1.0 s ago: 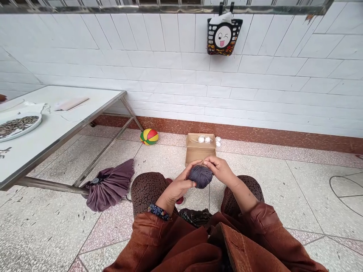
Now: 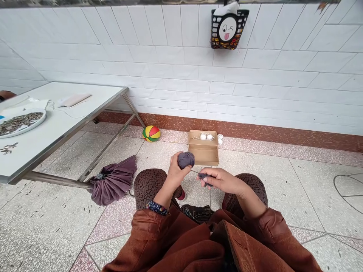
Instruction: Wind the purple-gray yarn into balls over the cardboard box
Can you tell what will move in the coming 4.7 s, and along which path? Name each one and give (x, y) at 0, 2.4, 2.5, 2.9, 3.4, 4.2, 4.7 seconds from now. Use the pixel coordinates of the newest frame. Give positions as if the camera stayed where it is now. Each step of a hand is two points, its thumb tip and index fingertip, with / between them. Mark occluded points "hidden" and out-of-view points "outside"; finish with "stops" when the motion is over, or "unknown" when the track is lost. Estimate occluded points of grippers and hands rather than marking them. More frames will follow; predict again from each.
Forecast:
purple-gray yarn ball: (186, 160) (157, 156) (160, 157) (193, 169) (196, 172) (194, 167) (197, 172)
left hand: (189, 166)/(184, 153) (163, 157)/(155, 151) (167, 159)/(160, 153) (195, 167)/(195, 163) (194, 173)/(196, 157) (192, 174)/(196, 155) (197, 182)/(199, 158)
right hand: (202, 178)/(198, 181) (277, 156)/(280, 161) (279, 151)/(281, 154) (205, 161)/(201, 153) (200, 160)/(202, 166) (199, 161)/(201, 166) (202, 163)/(202, 168)

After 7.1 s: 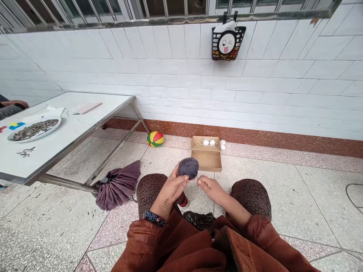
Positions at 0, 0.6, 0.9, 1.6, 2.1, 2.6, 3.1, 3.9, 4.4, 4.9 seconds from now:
purple-gray yarn ball: (188, 168) (192, 174) (178, 163) (177, 162) (197, 172) (215, 166) (215, 166) (198, 165) stops
left hand: (190, 176)/(189, 159) (189, 185)/(193, 163) (175, 168)/(176, 157) (176, 166)/(176, 158) (194, 181)/(192, 160) (202, 190)/(207, 191) (194, 179)/(196, 184) (200, 168)/(200, 173) (185, 159)/(189, 160) (185, 154)/(190, 154)
right hand: (197, 180)/(198, 188) (200, 175)/(201, 182) (203, 186)/(203, 194) (214, 193)/(209, 188) (195, 185)/(195, 162) (210, 170)/(215, 158) (211, 159)/(216, 159) (199, 165)/(197, 174) (193, 163)/(193, 168) (193, 174)/(190, 176)

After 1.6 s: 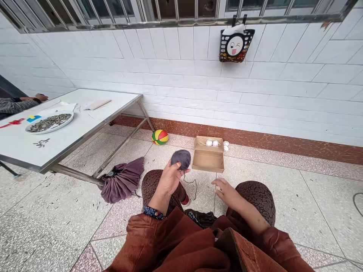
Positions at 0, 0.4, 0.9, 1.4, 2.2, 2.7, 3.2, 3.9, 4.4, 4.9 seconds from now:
purple-gray yarn ball: (181, 159) (199, 170) (217, 165) (217, 166) (200, 163) stops
small purple-gray yarn skein: hidden hidden hidden hidden hidden hidden (191, 154) (197, 161) (207, 171) (207, 173)
left hand: (180, 162)/(181, 154) (198, 177)/(196, 157) (205, 186)/(209, 188) (197, 176)/(199, 181) (203, 166)/(203, 171) (189, 156)/(192, 157) (190, 151)/(194, 150) (197, 163)/(203, 163) (208, 174)/(214, 165) (206, 173)/(212, 167)
right hand: (216, 190)/(211, 185) (198, 181)/(198, 159) (213, 168)/(218, 157) (214, 158)/(219, 159) (202, 163)/(200, 172) (197, 161)/(196, 165) (196, 171)/(193, 173) (200, 151)/(201, 156) (214, 154)/(210, 160) (214, 164)/(213, 170)

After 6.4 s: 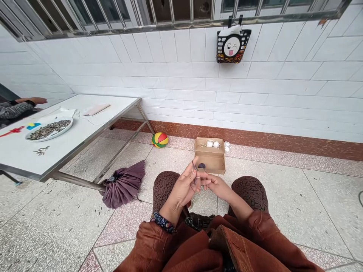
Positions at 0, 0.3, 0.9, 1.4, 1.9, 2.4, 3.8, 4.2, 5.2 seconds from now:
small purple-gray yarn skein: (195, 175) (191, 172) (204, 179) (183, 162) (207, 179) (192, 170) (187, 173) (208, 186) (203, 181)
left hand: (197, 171)/(198, 158) (190, 166)/(189, 156) (206, 183)/(210, 170) (183, 158)/(182, 148) (209, 183)/(214, 172) (189, 166)/(188, 154) (184, 168)/(185, 157) (210, 187)/(216, 177) (206, 185)/(207, 171)
right hand: (202, 180)/(200, 184) (204, 184)/(202, 190) (203, 163)/(202, 167) (202, 189)/(202, 195) (208, 161)/(206, 165) (209, 187)/(207, 193) (206, 196)/(203, 198) (209, 176)/(210, 177) (211, 185)/(209, 186)

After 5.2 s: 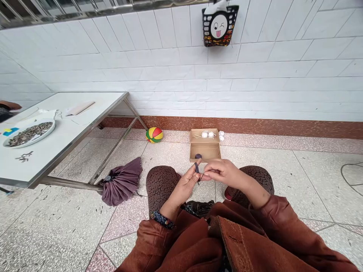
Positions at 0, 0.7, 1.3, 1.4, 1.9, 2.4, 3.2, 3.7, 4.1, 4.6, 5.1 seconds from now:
small purple-gray yarn skein: (197, 171) (188, 169) (196, 169) (200, 171) (198, 176) (187, 168) (185, 167) (203, 184) (187, 171) (205, 183) (183, 168)
left hand: (200, 174)/(200, 160) (185, 167)/(185, 152) (198, 174)/(198, 159) (203, 178)/(204, 163) (196, 175)/(200, 159) (186, 167)/(185, 154) (182, 165)/(181, 153) (202, 188)/(211, 174) (182, 167)/(184, 154) (205, 187)/(213, 173) (180, 167)/(181, 152)
right hand: (204, 173)/(203, 174) (206, 176)/(204, 181) (207, 177)/(203, 178) (205, 170)/(203, 171) (201, 173)/(201, 178) (206, 190)/(206, 193) (201, 187)/(202, 193) (202, 162)/(203, 167) (201, 186)/(203, 192) (204, 170)/(205, 174) (204, 187)/(203, 192)

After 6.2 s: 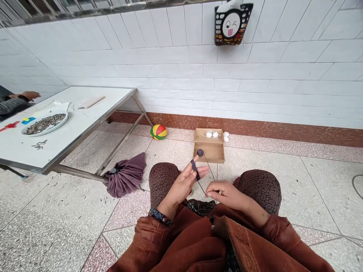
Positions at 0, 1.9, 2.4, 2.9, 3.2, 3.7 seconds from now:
small purple-gray yarn skein: (195, 170) (206, 181) (204, 173) (196, 167) (202, 170) (196, 162)
left hand: (196, 171)/(197, 156) (205, 186)/(214, 172) (197, 178)/(204, 174) (189, 165)/(192, 157) (201, 177)/(201, 172) (189, 167)/(189, 160)
right hand: (207, 194)/(207, 199) (211, 175)/(204, 175) (211, 169)/(211, 171) (203, 173)/(208, 173) (208, 171)/(212, 171) (206, 169)/(210, 167)

